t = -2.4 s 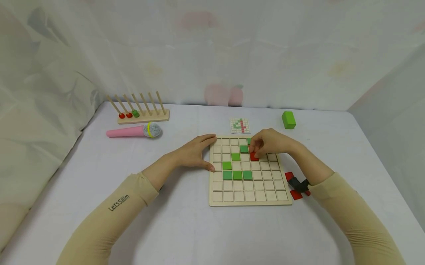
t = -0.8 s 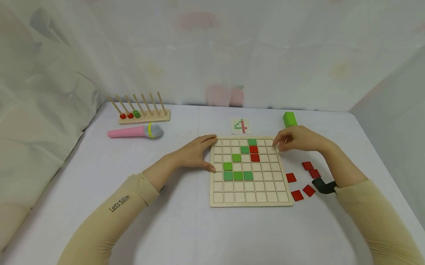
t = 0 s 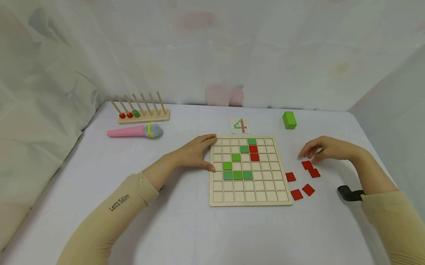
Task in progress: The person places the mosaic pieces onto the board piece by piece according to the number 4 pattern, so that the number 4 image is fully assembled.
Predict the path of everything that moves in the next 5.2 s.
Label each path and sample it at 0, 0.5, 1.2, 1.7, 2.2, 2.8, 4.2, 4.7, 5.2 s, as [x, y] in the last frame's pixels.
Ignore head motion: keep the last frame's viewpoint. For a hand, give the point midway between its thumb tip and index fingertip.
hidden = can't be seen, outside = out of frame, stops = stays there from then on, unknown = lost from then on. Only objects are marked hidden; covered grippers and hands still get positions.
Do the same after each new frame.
red square mosaic tile: [307, 165] [307, 165] [307, 165] [306, 161] [299, 154] [278, 145] [256, 164] stops
right hand: [302, 160] [303, 166] [302, 167] [304, 162] [296, 154] [274, 144] [251, 162] stops

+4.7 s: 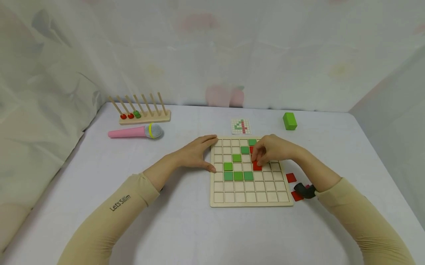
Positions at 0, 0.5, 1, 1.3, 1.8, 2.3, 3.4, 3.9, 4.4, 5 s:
red square mosaic tile: [291, 177] [291, 177] [291, 177] [291, 177] [291, 177] [291, 177] [290, 176] [293, 171] [286, 164] [269, 165]
right hand: [252, 164] [252, 165] [255, 162] [266, 160] [283, 166] [286, 173] [288, 177] [292, 171] [282, 165] [264, 166]

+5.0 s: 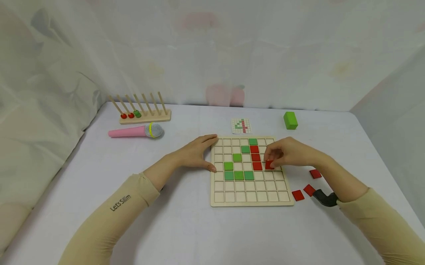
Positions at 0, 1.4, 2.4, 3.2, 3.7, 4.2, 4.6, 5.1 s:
red square mosaic tile: [270, 165] [259, 176] stops
right hand: [265, 166] [254, 175] [260, 169] [291, 172] [312, 171] [312, 175] [312, 175] [312, 170]

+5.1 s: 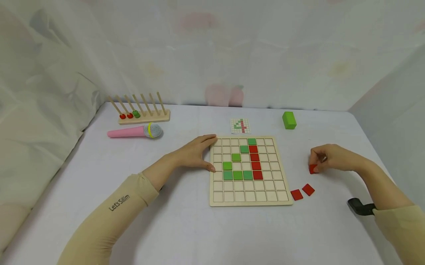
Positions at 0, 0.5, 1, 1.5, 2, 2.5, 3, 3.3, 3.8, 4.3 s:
red square mosaic tile: [313, 169] [296, 165] [277, 168] [263, 174] [260, 182] [259, 185] stops
right hand: [311, 170] [292, 165] [271, 168] [258, 174] [254, 181] [254, 184] [254, 184] [254, 183] [274, 175] [296, 179]

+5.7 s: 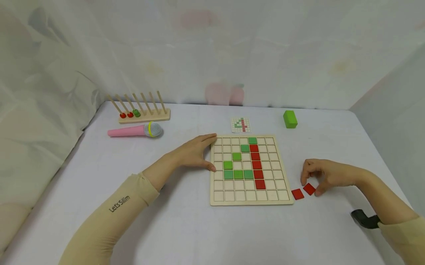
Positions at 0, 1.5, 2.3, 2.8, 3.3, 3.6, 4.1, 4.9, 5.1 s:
red square mosaic tile: [309, 189] [288, 174] [265, 184] [262, 190] [262, 194] stops
right hand: [306, 192] [283, 176] [261, 184] [257, 190] [256, 193] [256, 194] [256, 195] [272, 186] [280, 185]

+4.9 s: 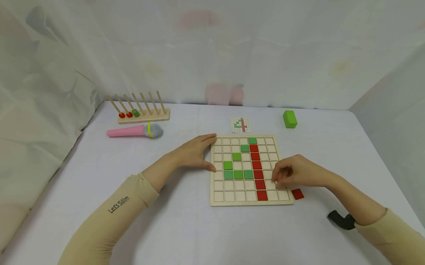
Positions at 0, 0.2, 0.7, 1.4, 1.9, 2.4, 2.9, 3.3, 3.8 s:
red square mosaic tile: [297, 194] [297, 194] [297, 194] [297, 194] [297, 194] [299, 190] [291, 174] [275, 171] [268, 172]
right hand: [272, 186] [280, 185] [295, 190] [294, 196] [294, 197] [298, 191] [287, 176] [271, 172] [264, 173]

